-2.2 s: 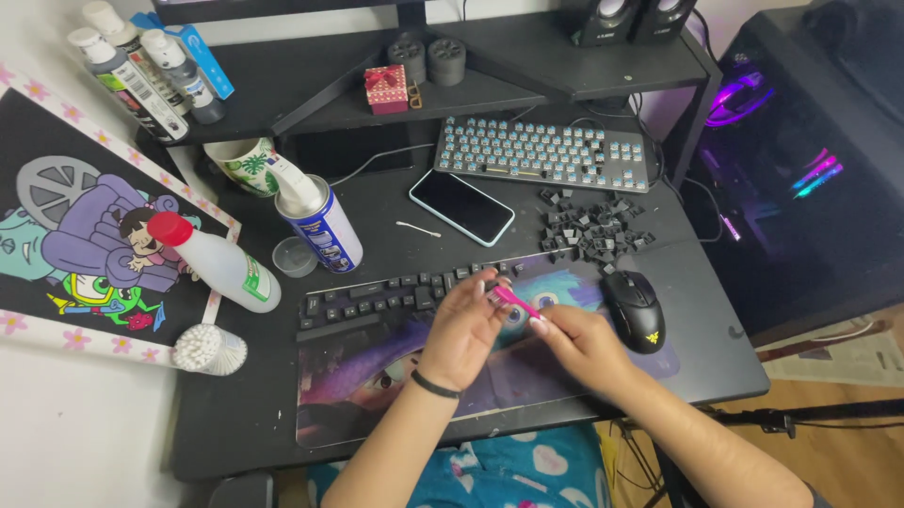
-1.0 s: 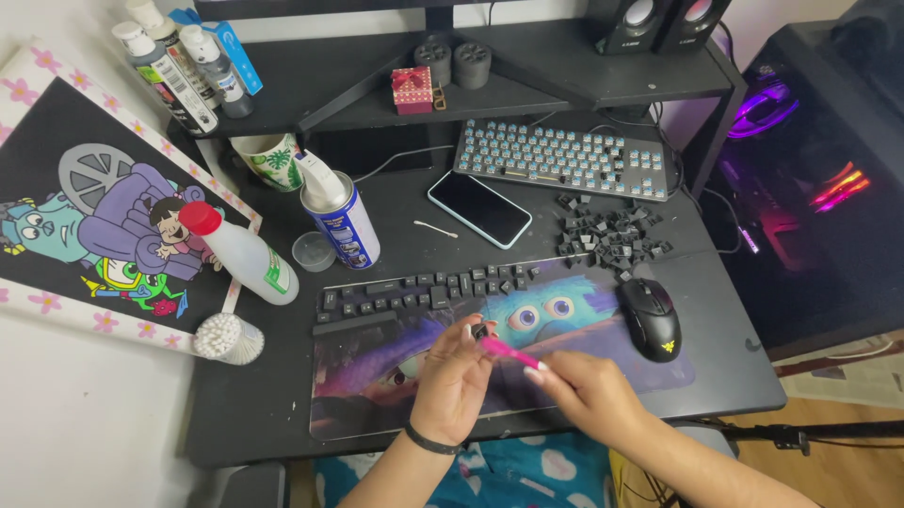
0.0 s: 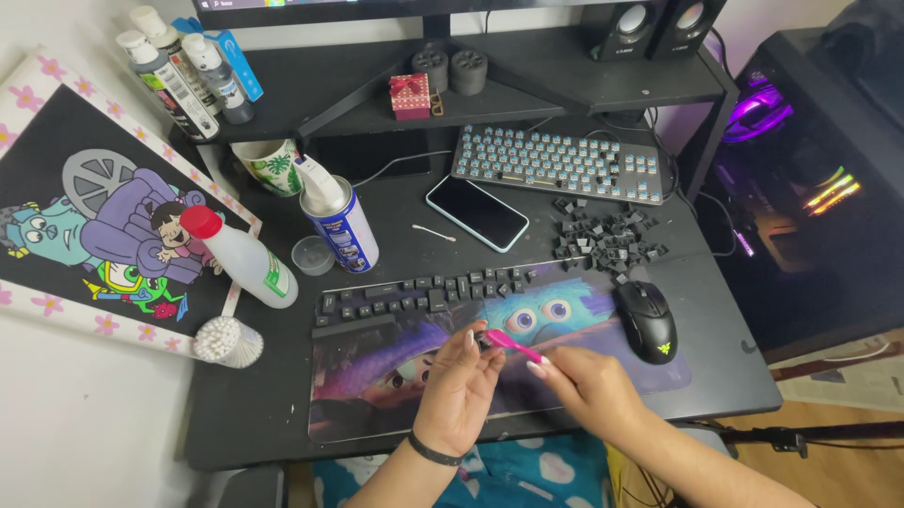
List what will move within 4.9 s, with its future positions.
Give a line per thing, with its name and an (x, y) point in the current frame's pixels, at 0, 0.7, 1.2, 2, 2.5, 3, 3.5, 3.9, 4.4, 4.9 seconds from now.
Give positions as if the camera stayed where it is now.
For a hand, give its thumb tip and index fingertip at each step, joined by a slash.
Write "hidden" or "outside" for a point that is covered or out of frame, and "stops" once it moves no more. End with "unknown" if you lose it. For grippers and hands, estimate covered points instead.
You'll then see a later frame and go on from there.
pink toothbrush: (525, 351) (541, 338) (593, 304) (628, 280) (620, 280) (623, 282) (596, 299) (581, 307) (528, 355) (530, 353)
black keycap: (483, 340) (494, 345) hidden hidden hidden hidden hidden (534, 289) stops
black keycap: hidden hidden hidden hidden hidden (567, 299) (559, 332) (528, 333) (486, 335) (489, 344)
left hand: (472, 343)/(478, 329) (501, 354)/(480, 311) (503, 339)/(506, 318) (551, 290)/(548, 269) (571, 270)/(561, 262) (567, 308)/(560, 297) (573, 346)/(560, 314) (543, 325)/(543, 308) (480, 344)/(485, 327) (484, 350)/(487, 335)
right hand: (538, 367)/(547, 378) (560, 353)/(571, 346) (604, 322)/(620, 346) (633, 298)/(621, 302) (625, 298)/(611, 306) (588, 305)/(596, 288) (566, 324)/(562, 332) (589, 317)/(555, 335) (538, 368)/(555, 384) (543, 365)/(547, 374)

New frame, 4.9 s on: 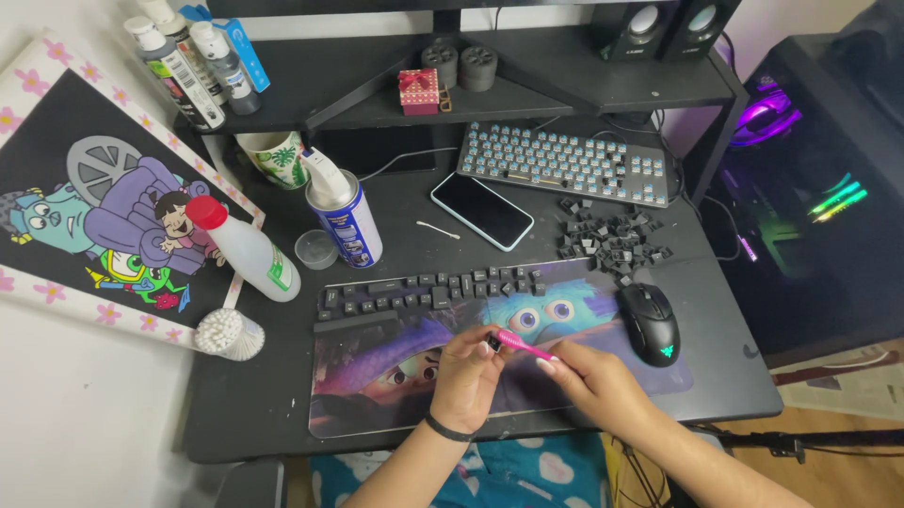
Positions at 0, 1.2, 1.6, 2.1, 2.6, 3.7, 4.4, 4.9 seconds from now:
pink toothbrush: (534, 351) (536, 346) (547, 334) (582, 296) (603, 203) (564, 195) (593, 231) (548, 274)
black keycap: (493, 341) (491, 335) (493, 335) (449, 340) (336, 336) (336, 337) (339, 332) (332, 335)
small bunch of black keycaps: hidden hidden hidden hidden hidden hidden (558, 247) (514, 294)
left hand: (488, 347)/(491, 332) (499, 345)/(489, 301) (497, 342)/(481, 302) (454, 344)/(450, 329) (345, 337)/(337, 324) (350, 338)/(336, 326) (346, 336)/(339, 327) (488, 336)/(470, 299)
right hand: (546, 364)/(550, 373) (552, 362)/(569, 363) (565, 349)/(578, 351) (591, 316)/(595, 314) (588, 239)/(596, 228) (570, 224)/(580, 224) (564, 244)/(555, 237) (526, 298)/(509, 288)

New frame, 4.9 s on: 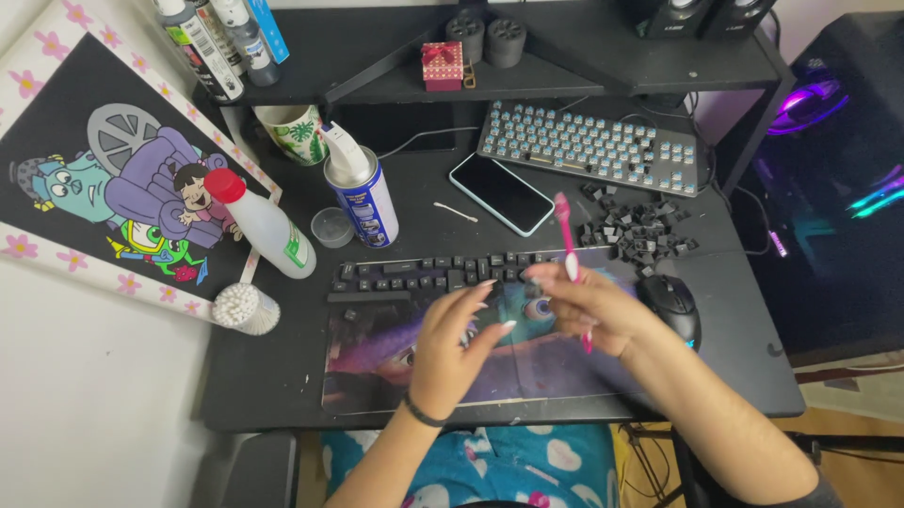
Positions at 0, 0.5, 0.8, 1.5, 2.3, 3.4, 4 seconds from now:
pink toothbrush: (571, 262) (545, 292) (549, 291) (544, 306) (547, 302) (539, 326) (548, 313)
small bunch of black keycaps: (534, 281) (517, 315) (505, 312) (493, 325) stops
left hand: (507, 322)/(490, 285) (521, 325)/(516, 305) (494, 319)/(491, 302) (504, 330)/(490, 309) (506, 336)/(491, 314) (510, 332)/(487, 288) (506, 332)/(482, 289)
right hand: (546, 286)/(529, 275) (519, 313)/(512, 303) (520, 314)/(511, 301) (509, 321)/(506, 311) (511, 317)/(514, 318) (552, 319)/(573, 311) (561, 313)/(585, 304)

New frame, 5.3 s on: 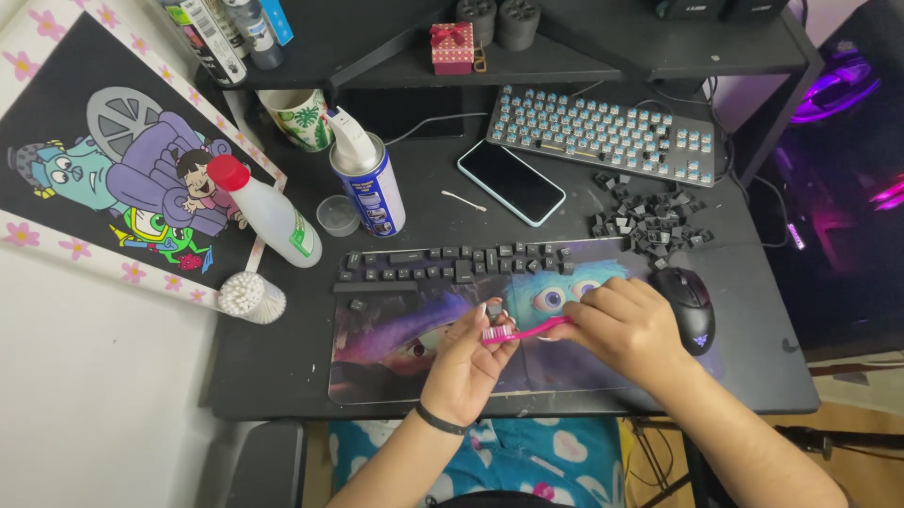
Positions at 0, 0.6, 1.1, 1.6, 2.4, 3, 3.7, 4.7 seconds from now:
pink toothbrush: (540, 329) (556, 306) (562, 303) (556, 299) (555, 295) (546, 299) (540, 306) (667, 235)
small bunch of black keycaps: (494, 312) (494, 320) (491, 316) (452, 313) hidden hidden (419, 312) (433, 286)
left hand: (485, 317)/(494, 304) (486, 325)/(487, 317) (483, 322)/(492, 304) (468, 322)/(455, 287) (442, 325)/(445, 317) (448, 356)/(441, 318) (486, 391)/(437, 317) (500, 374)/(462, 303)
right hand: (547, 334)/(572, 311) (567, 310)/(591, 299) (572, 306)/(598, 299) (572, 299)/(591, 294) (571, 296)/(588, 292) (560, 308)/(567, 307) (553, 314)/(563, 318) (631, 257)/(635, 261)

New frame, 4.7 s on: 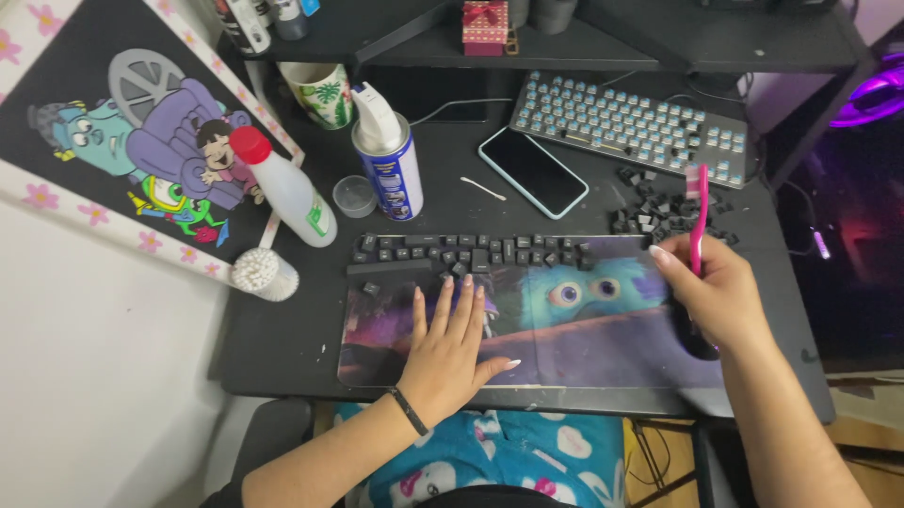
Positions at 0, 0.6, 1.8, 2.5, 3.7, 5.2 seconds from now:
pink toothbrush: (698, 233) (599, 214) (508, 321) (523, 309) (528, 316) (552, 338)
left hand: (515, 364)/(481, 290) (528, 363)/(524, 344) (485, 315)/(507, 315) (501, 323)/(507, 319) (504, 328)/(508, 320) (514, 351)/(511, 320)
right hand: (658, 254)/(661, 258) (606, 221)/(623, 208) (510, 337)/(498, 315) (511, 332)/(500, 312) (518, 349)/(512, 315) (559, 344)/(560, 341)

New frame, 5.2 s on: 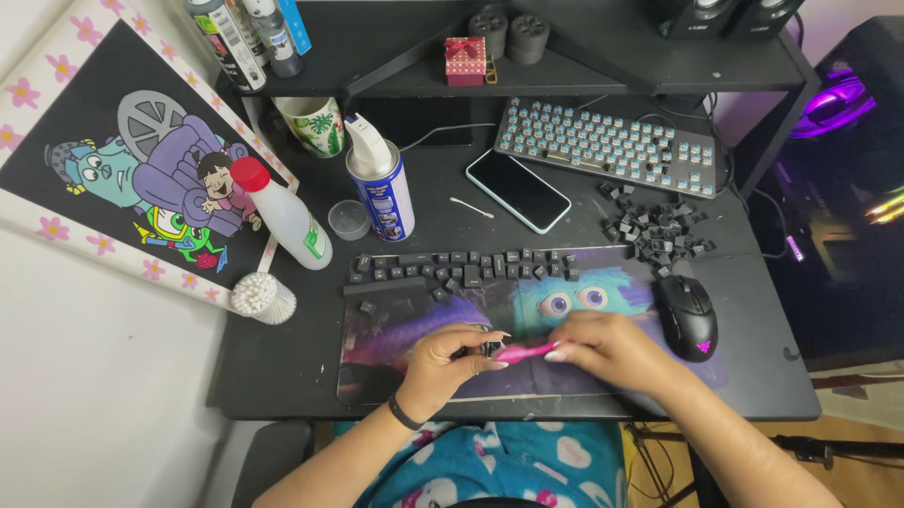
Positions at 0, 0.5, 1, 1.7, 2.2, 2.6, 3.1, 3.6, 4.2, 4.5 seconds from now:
pink toothbrush: (542, 349) (544, 340) (545, 340) (550, 331) (524, 346) (526, 341) (518, 349) (527, 345) (524, 330) (518, 330)
small bunch of black keycaps: (482, 349) (482, 348) (481, 347) (486, 350) (503, 362) (501, 362) (477, 351) (476, 348) (498, 355) (497, 354)
left hand: (506, 364)/(502, 333) (507, 364)/(501, 332) (506, 362)/(500, 331) (510, 365)/(502, 338) (498, 371)/(509, 350) (509, 365)/(508, 351) (501, 357)/(489, 334) (493, 351)/(487, 331) (500, 362)/(499, 349) (504, 365)/(500, 351)
right hand: (549, 354)/(549, 351) (551, 346)/(553, 341) (552, 347)/(554, 344) (556, 337)/(558, 332) (504, 375)/(514, 371) (509, 366)/(515, 379) (527, 355)/(529, 357) (536, 350)/(549, 345) (505, 362)/(506, 364) (499, 359)/(509, 367)

